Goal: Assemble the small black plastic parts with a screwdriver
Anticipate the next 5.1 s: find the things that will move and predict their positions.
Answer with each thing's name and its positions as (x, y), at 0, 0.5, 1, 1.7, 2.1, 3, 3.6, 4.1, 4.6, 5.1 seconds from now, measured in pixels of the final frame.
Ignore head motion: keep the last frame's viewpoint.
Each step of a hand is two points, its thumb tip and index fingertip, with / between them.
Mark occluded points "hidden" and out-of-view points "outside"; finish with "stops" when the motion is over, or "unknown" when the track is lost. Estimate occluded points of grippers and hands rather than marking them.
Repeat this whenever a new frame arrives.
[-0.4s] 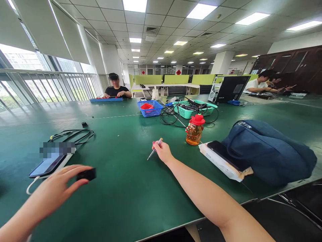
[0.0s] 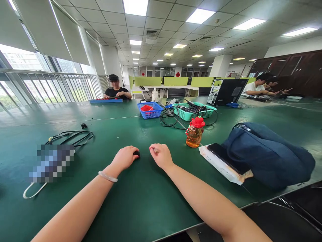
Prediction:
silver screwdriver: (154, 149) (151, 147) (148, 145) (149, 146) (149, 146) (147, 154) (142, 167) (143, 167) (143, 168) (144, 165)
left hand: (138, 155)/(139, 153) (174, 173)/(174, 160) (174, 186)/(181, 181) (164, 181)/(172, 175) (172, 196)/(180, 190) (136, 159)/(135, 153) stops

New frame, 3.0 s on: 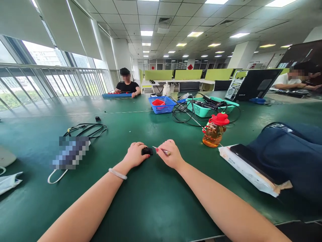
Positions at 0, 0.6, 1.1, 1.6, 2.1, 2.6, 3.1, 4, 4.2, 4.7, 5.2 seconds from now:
silver screwdriver: (162, 150) (155, 163) (157, 163) (157, 164) (158, 162) (159, 160) (163, 149) (164, 147) stops
left hand: (148, 154)/(147, 147) (149, 155)/(148, 149) (149, 155)/(148, 150) (149, 155)/(147, 150) (149, 155)/(148, 150) (150, 155)/(148, 150) (150, 155)/(149, 151) (152, 158)/(152, 152) stops
right hand: (157, 149)/(158, 154) (150, 164)/(153, 165) (151, 163)/(153, 165) (151, 164)/(155, 166) (153, 161)/(154, 164) (155, 158)/(156, 161) (159, 150)/(160, 151) (164, 143)/(164, 145) stops

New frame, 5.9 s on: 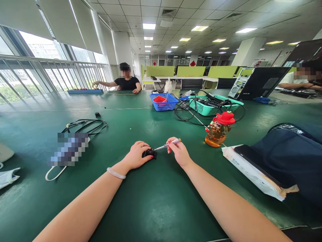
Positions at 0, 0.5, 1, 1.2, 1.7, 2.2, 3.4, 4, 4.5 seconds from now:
silver screwdriver: (168, 145) (167, 150) (166, 152) (166, 151) (161, 161) (155, 166) (165, 147) (166, 148) (165, 153)
right hand: (167, 141)/(167, 145) (166, 151)/(165, 153) (165, 153)/(164, 156) (165, 152)/(163, 155) (157, 160)/(155, 162) (152, 166)/(152, 167) (163, 143)/(163, 148) (162, 145)/(162, 152) (163, 152)/(160, 156)

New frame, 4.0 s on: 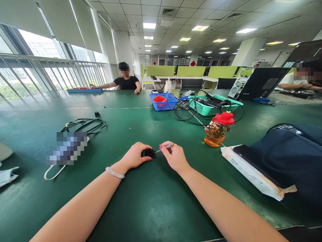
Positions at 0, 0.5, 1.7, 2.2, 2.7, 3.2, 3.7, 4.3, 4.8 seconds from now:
silver screwdriver: (165, 148) (164, 153) (162, 148) (152, 158) (151, 157) (155, 151) (158, 149) (182, 140) (170, 144)
left hand: (151, 159)/(152, 149) (151, 159)/(152, 150) (151, 159)/(153, 149) (152, 157)/(153, 150) (151, 158)/(153, 150) (152, 159)/(153, 150) (152, 159)/(153, 150) (145, 146)/(148, 139) (144, 148)/(145, 147)
right hand: (161, 145)/(161, 151) (162, 152)/(159, 156) (163, 147)/(160, 136) (158, 158)/(145, 155) (153, 158)/(145, 156) (157, 151)/(153, 147) (160, 149)/(156, 144) (186, 134)/(188, 126) (172, 141)/(169, 134)

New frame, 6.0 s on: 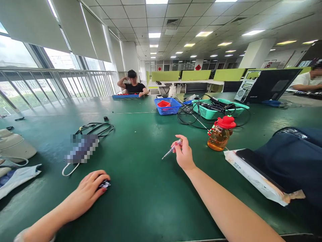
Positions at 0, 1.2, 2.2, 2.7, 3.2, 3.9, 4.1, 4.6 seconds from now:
silver screwdriver: (172, 149) (170, 152) (170, 152) (169, 152) (170, 152) (168, 152) (163, 157) (168, 151)
black plastic assembly: (104, 184) (71, 183) (73, 186) (73, 186) (76, 184) (80, 182) (119, 167) (156, 154)
left hand: (104, 185)/(110, 180) (76, 179)/(75, 176) unknown
right hand: (176, 143)/(175, 137) (173, 145)/(172, 139) (173, 145)/(172, 139) (173, 145)/(172, 139) (172, 145)/(172, 139) (171, 149)/(168, 140) (164, 157)/(156, 148) (165, 151)/(164, 155)

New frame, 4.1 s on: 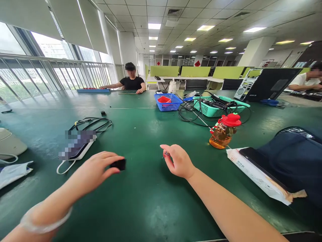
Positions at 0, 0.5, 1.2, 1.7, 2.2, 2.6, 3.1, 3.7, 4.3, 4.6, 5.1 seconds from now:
silver screwdriver: (166, 155) (171, 149) (164, 163) (163, 166) (163, 165) (161, 167) (164, 163) (167, 158) (173, 145) stops
black plastic assembly: (118, 165) (157, 151) stops
left hand: (119, 168)/(122, 159) (159, 153)/(161, 142) (155, 154)/(159, 142) (156, 154)/(159, 145) (156, 154)/(160, 146) (155, 154)/(160, 147) (155, 154)/(158, 142) (156, 154)/(159, 145) stops
right hand: (167, 155)/(159, 146) (168, 148)/(167, 153) (158, 164)/(163, 169) (157, 167)/(164, 172) (158, 167)/(165, 171) (157, 169)/(161, 171) (159, 163)/(163, 167) (164, 156)/(165, 162) (173, 140)/(174, 144) stops

